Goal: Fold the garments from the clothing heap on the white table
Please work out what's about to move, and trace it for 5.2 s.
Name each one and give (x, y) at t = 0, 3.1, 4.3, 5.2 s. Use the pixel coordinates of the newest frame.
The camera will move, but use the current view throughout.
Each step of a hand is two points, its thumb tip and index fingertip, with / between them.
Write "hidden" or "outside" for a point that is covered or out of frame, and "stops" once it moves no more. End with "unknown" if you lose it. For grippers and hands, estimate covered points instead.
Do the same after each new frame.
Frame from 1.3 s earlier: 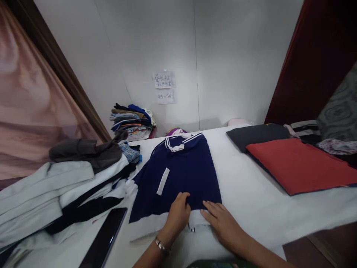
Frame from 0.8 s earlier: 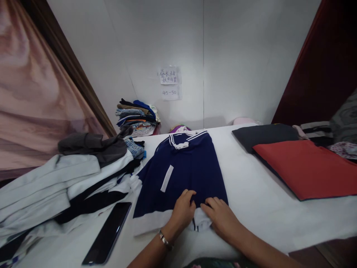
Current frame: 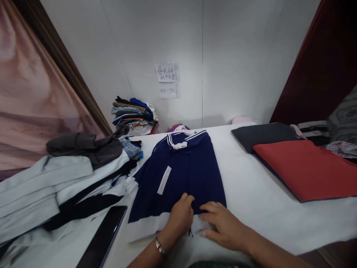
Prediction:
left hand: (188, 209)/(196, 202) (249, 241)/(236, 230) (181, 150)/(178, 149) (185, 165)/(183, 164)

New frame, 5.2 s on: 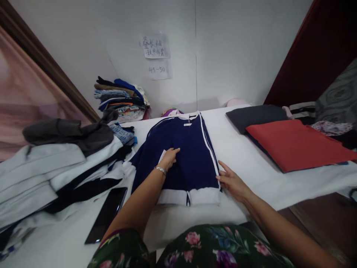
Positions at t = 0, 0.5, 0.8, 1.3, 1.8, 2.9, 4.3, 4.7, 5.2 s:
left hand: (180, 148)/(178, 148) (185, 162)/(181, 156) (181, 164)/(175, 154) (208, 173)/(205, 163) (208, 175)/(205, 163) (181, 134)/(179, 134) (188, 140)/(184, 135) (208, 179)/(206, 171) (212, 213)/(210, 194)
right hand: (215, 176)/(217, 160) (213, 186)/(210, 172) (214, 190)/(209, 185) (209, 142)/(206, 140) (201, 124)/(202, 122) (192, 135)/(195, 130) (207, 175)/(204, 166) (218, 189)/(213, 176) (223, 185)/(218, 174)

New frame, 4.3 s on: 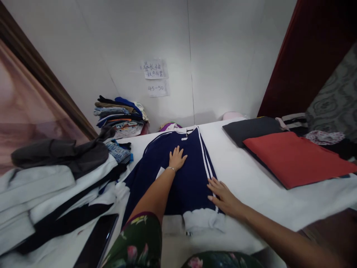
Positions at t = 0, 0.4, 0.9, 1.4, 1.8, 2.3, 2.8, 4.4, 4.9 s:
navy jacket with white stripes: (177, 177) (175, 176) (175, 179) (173, 186) (175, 183) (170, 187) (175, 184) (172, 186) (171, 185)
left hand: (186, 156)/(183, 150) (209, 200)/(206, 190) (216, 244)/(213, 219) (132, 186)/(131, 182) (130, 184)/(128, 182) (142, 161)/(147, 159) (151, 186)/(146, 180) (136, 190)/(140, 195) (133, 191)/(138, 199)
right hand: (208, 196)/(204, 184) (221, 213)/(214, 196) (225, 207)/(219, 193) (203, 209)/(199, 191) (203, 212)/(198, 197) (192, 188)/(190, 175) (176, 184)/(174, 177) (144, 80)/(143, 69) (143, 85)/(140, 75)

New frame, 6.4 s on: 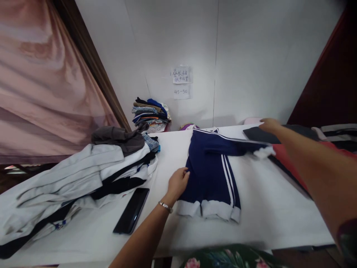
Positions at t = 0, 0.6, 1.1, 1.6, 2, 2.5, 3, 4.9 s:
left hand: (190, 174)/(190, 171) (191, 180)/(184, 174) (192, 185)/(184, 175) (192, 184)/(185, 175) (191, 180)/(186, 174) (192, 183)/(187, 175) (189, 179)/(184, 174) (181, 171)/(190, 174)
right hand: (256, 124)/(253, 123) (214, 137)/(214, 133) (220, 132)/(219, 131) (200, 143)/(200, 138) (192, 168)/(192, 161) (204, 210)/(197, 197) (207, 203)/(199, 201) (184, 190)/(177, 182)

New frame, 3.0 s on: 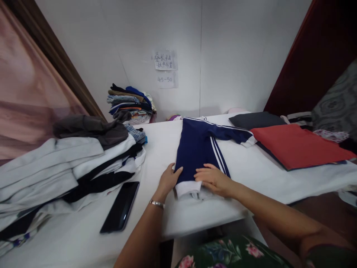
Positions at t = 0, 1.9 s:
left hand: (181, 167)/(176, 164) (173, 160)/(182, 162)
right hand: (201, 186)/(193, 186) (178, 177)/(169, 170)

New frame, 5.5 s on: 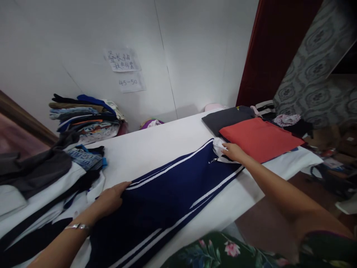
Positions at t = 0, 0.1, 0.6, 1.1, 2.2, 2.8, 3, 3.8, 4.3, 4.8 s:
navy jacket with white stripes: (170, 197) (170, 197) (169, 195) (168, 197) (167, 190) (169, 186) (169, 181) (171, 185) stops
left hand: (115, 201)/(131, 184) (114, 204)/(131, 186) (115, 205)/(130, 186) (128, 188)/(129, 188) (121, 179)/(112, 178) (138, 188)/(135, 180) (138, 186)/(136, 178) (125, 243)/(125, 230) (104, 245)/(114, 223) (104, 251)/(115, 227)
right hand: (223, 150)/(222, 146) (220, 151)/(219, 148) (215, 156)/(211, 158) (208, 144)/(206, 144) (207, 139)/(210, 139) (204, 146)/(202, 142) (203, 161)/(199, 157) (208, 186)/(202, 179) (232, 164)/(225, 157) (235, 163)/(226, 157)

